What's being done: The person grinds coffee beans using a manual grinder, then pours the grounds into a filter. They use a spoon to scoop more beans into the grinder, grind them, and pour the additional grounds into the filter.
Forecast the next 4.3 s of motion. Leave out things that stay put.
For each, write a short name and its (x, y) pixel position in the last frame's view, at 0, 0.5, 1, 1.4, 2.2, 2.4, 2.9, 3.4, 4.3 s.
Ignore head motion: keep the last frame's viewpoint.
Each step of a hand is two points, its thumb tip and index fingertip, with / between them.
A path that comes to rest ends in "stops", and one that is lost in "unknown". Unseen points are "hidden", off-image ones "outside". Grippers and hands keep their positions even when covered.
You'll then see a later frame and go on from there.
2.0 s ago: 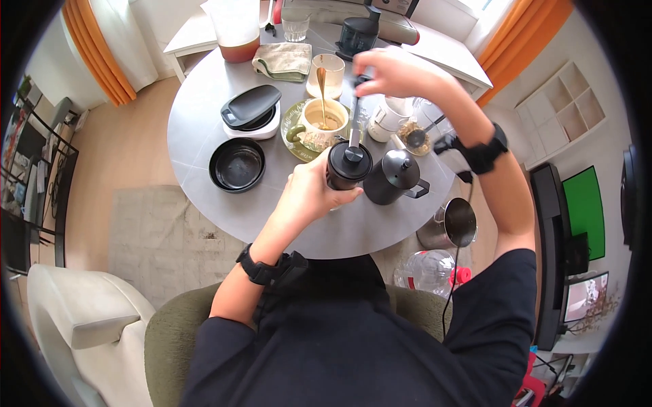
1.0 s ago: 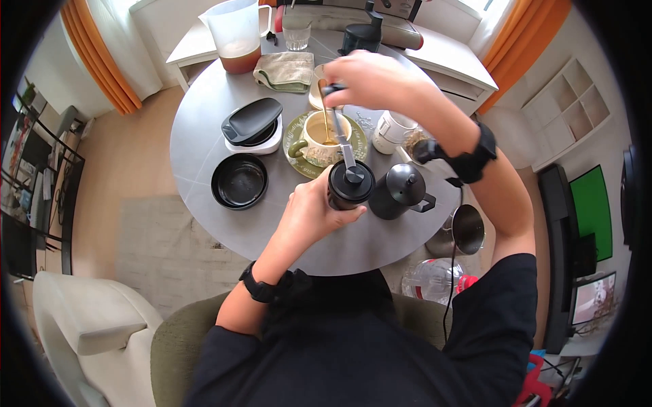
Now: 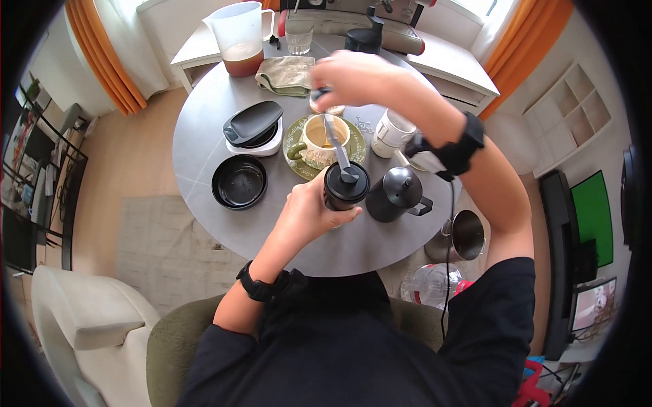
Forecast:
right hand: (324, 113)/(326, 92) (397, 293)/(386, 269) (309, 112)/(324, 90) (439, 240)/(444, 208) (387, 126)/(393, 101) (440, 245)/(445, 211) (257, 161)/(262, 136) (444, 199)/(440, 169) (345, 107)/(360, 90)

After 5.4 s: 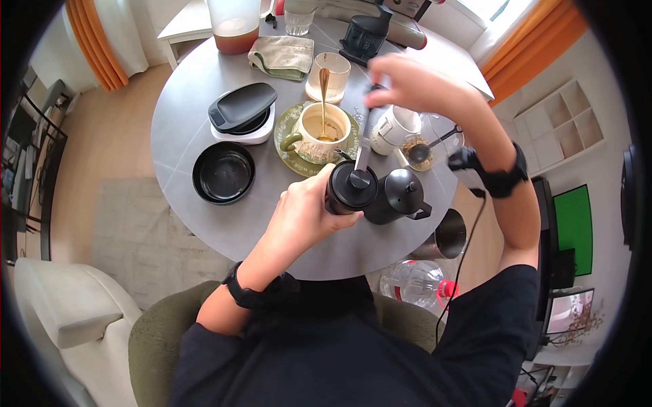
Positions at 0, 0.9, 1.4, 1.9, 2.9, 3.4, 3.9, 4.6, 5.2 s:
right hand: (368, 100)/(378, 81) (278, 112)/(283, 89) (436, 272)/(437, 237) (258, 122)/(265, 96) (244, 173)/(250, 129) (443, 201)/(448, 167) (242, 209)/(247, 171) (423, 290)/(419, 266) (323, 97)/(338, 75)

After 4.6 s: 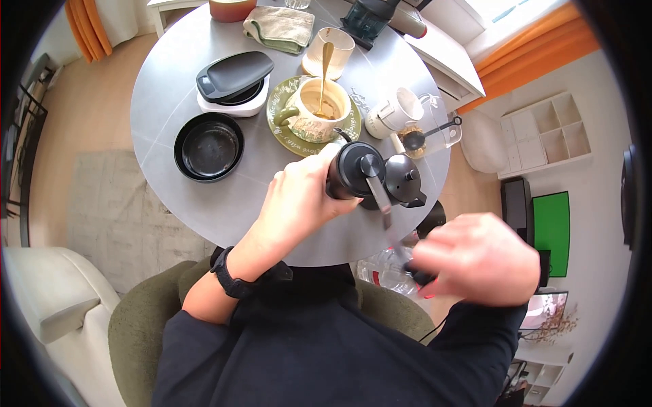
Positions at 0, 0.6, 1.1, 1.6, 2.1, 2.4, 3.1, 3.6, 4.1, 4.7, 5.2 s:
right hand: (428, 287)/(429, 263) (333, 71)/(350, 50) (410, 304)/(414, 276) (316, 75)/(332, 48) (414, 301)/(416, 272) (260, 246)/(268, 195) (424, 292)/(431, 261) (273, 82)/(284, 48) (444, 263)/(453, 226) (267, 84)/(290, 56) (449, 243)/(458, 205)

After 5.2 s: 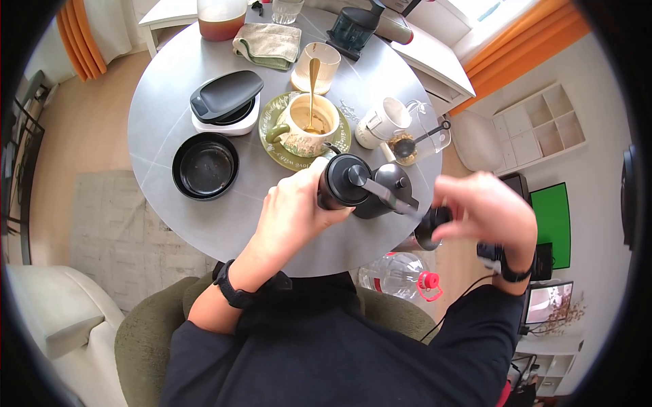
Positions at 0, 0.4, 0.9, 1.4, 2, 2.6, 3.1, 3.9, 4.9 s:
black manual coffee grinder with crank: (342, 183) (351, 172) (342, 184) (343, 184) (342, 184) (345, 184) (343, 185) hidden (352, 166)
right hand: (440, 245)/(447, 208) (267, 284)/(272, 237) (376, 104)/(391, 92) (419, 299)/(406, 287) (356, 96)/(371, 78) (343, 313)/(334, 295) (331, 90)/(348, 70) (262, 251)/(268, 211) (269, 263)/(274, 234)

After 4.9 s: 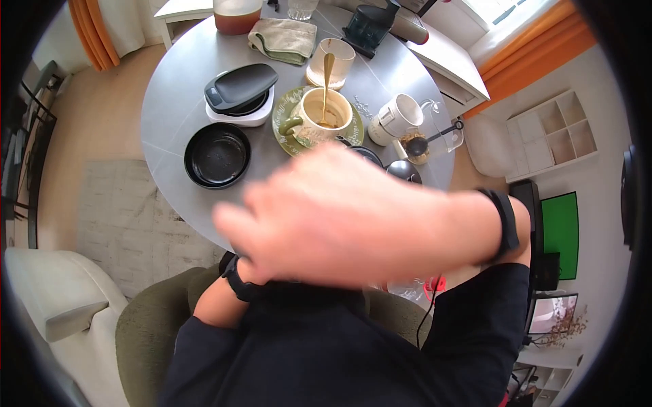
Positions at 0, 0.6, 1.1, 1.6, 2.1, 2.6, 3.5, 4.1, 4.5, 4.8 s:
black manual coffee grinder with crank: (364, 158) (354, 176) (364, 163) (351, 175) (358, 177) (353, 175) (342, 168) (332, 169) (346, 177) (316, 142)
small clear glass grounds jar: hidden hidden hidden hidden hidden hidden (334, 213) (337, 215) (356, 256) (325, 217)
left hand: (356, 202)/(345, 170) (357, 200)/(343, 160) (352, 202)/(343, 169) (358, 200)/(343, 164) (364, 203)/(348, 172) (361, 202)/(341, 169) (359, 199)/(342, 158) (353, 202)/(339, 186) (393, 228)/(382, 164) (360, 171)/(353, 146)
right hand: (276, 249)/(282, 220) (439, 171)/(451, 146) (273, 270)/(288, 225) (403, 114)/(422, 95) (324, 304)/(332, 274) (397, 111)/(420, 96) outside/(398, 404) (365, 267)/(377, 234) (341, 276)/(307, 228) (291, 229)/(315, 152)

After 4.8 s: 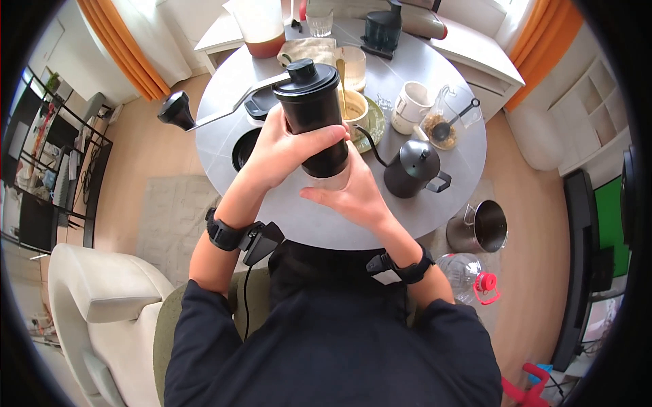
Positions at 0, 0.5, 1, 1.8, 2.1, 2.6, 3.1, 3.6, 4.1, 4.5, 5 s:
black manual coffee grinder with crank: (314, 120) (305, 109) (229, 72) (189, 117) (187, 117) (240, 92) (318, 108) (301, 120) (260, 82) (238, 42) (264, 56)
small clear glass grounds jar: (330, 180) (308, 180) (294, 132) (281, 79) (280, 80) (289, 150) (351, 164) (337, 183) (303, 138) (256, 66) hidden
left hand: (340, 130)/(339, 117) (329, 119)/(322, 101) (249, 62)/(240, 62) (203, 113)/(197, 111) (200, 112)/(195, 111) (261, 86)/(259, 84) (349, 109)/(335, 104) (315, 124)/(320, 100) (259, 69)/(279, 62) (251, 32)/(242, 37) (279, 54)/(267, 54)
right hand: (305, 193)/(326, 135) (304, 192)/(297, 141) (270, 153)/(309, 117) (285, 96)/(283, 58) (287, 96)/(282, 61) (276, 163)/(305, 128) (322, 173)/(364, 144) (361, 162)/(317, 165) (335, 188)/(287, 184) (472, 222)/(447, 214) (471, 214)/(463, 205)

